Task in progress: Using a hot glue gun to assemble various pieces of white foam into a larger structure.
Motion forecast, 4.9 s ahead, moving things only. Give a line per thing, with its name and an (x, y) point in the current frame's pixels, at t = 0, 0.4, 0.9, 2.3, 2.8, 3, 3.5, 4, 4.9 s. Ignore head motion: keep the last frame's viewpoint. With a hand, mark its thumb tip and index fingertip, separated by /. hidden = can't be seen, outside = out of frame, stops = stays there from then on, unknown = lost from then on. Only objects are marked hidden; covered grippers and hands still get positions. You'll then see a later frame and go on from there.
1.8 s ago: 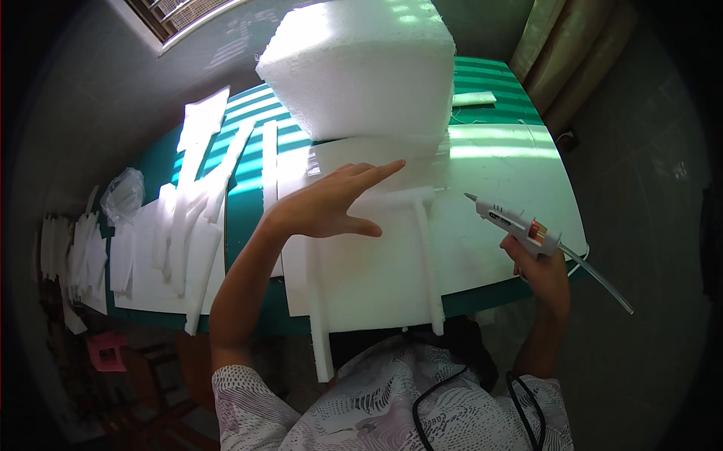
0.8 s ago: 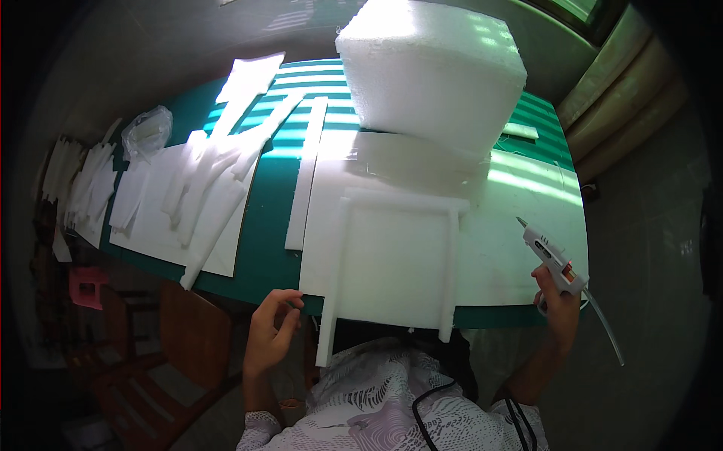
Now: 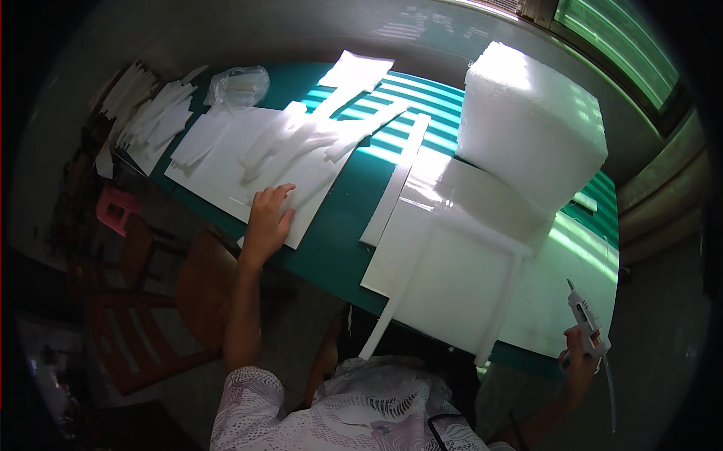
hot glue gun: (585, 321) (584, 318) (582, 327) (595, 321) (584, 304) (579, 293) (577, 276) (579, 279) (583, 274)
white foam strip: (300, 188) (360, 224) (333, 239) (319, 226) (323, 203) (322, 205) (282, 247) (286, 249) (308, 255)
left hand: (290, 212)/(293, 187) (329, 241)/(341, 211) (312, 247)/(325, 230) (303, 232)/(311, 218) (305, 207)/(315, 197) (299, 211)/(309, 199) (264, 259)/(267, 243) (270, 259)/(275, 242) (289, 263)/(295, 250)
right hand: (575, 329)/(573, 333) (573, 323)/(570, 325) (571, 331)/(567, 335) (582, 327)/(581, 333) (584, 321)/(593, 310) (582, 309)/(589, 300) (579, 301)/(583, 282) (581, 282)/(587, 268) (536, 252)/(538, 249)

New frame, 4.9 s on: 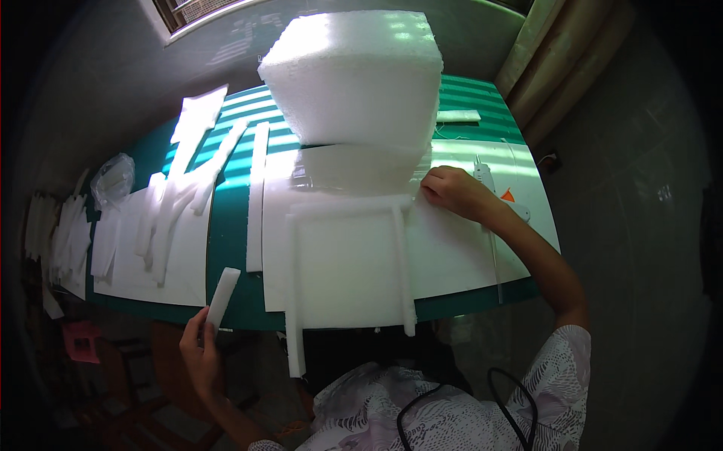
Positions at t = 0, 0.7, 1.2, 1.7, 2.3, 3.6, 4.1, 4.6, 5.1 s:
right hand: (430, 191)/(430, 187) (429, 181)/(427, 174) (431, 181)/(432, 178) (430, 190)/(422, 182) (439, 186)/(432, 178) (483, 178)/(488, 170) (510, 175)/(509, 174) (535, 170)/(535, 168) (500, 141)/(497, 137)

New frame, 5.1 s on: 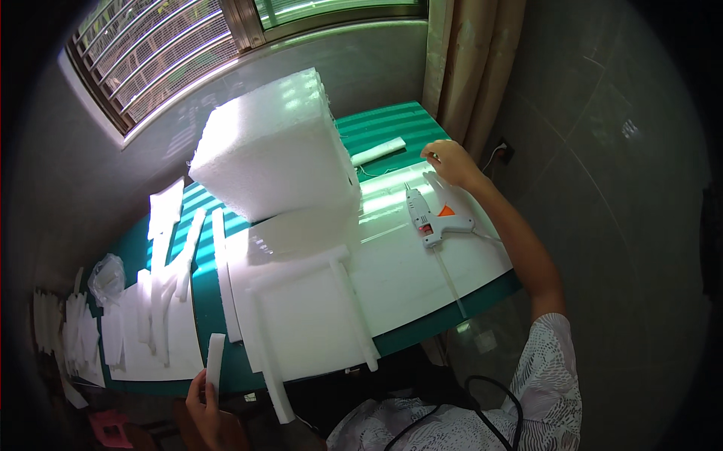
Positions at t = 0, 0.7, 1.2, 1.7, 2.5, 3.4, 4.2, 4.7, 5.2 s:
white foam strip: (212, 370) (222, 375) (295, 415) (398, 384) (383, 309) (329, 276) (323, 325) stops
foam panel with raised edge strips: (307, 318) (307, 318) (307, 318) (307, 318) (316, 306) (319, 299) stops
left hand: (208, 383)/(205, 372) (213, 393)/(205, 380) (326, 409)/(321, 394) (270, 394)/(255, 373) (293, 366)/(269, 347) (249, 261)/(250, 246) (261, 257)/(268, 250) stops
right hand: (426, 157)/(423, 154) (388, 207)/(371, 180) (395, 394)/(369, 380) (491, 350)/(488, 337) (480, 306)/(477, 293) (424, 238)/(420, 222) (342, 248)/(342, 224) (349, 244)/(344, 227) (348, 246)/(345, 225)

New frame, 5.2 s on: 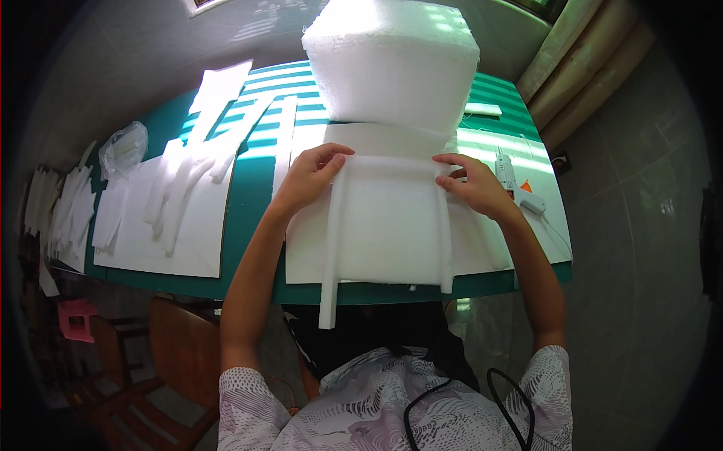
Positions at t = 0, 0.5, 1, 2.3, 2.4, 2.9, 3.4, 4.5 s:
left hand: (343, 157)/(350, 154) (359, 173)/(354, 154) (357, 184)/(356, 155) stops
right hand: (437, 180)/(436, 160) (430, 193)/(436, 157) (424, 202)/(431, 159) stops

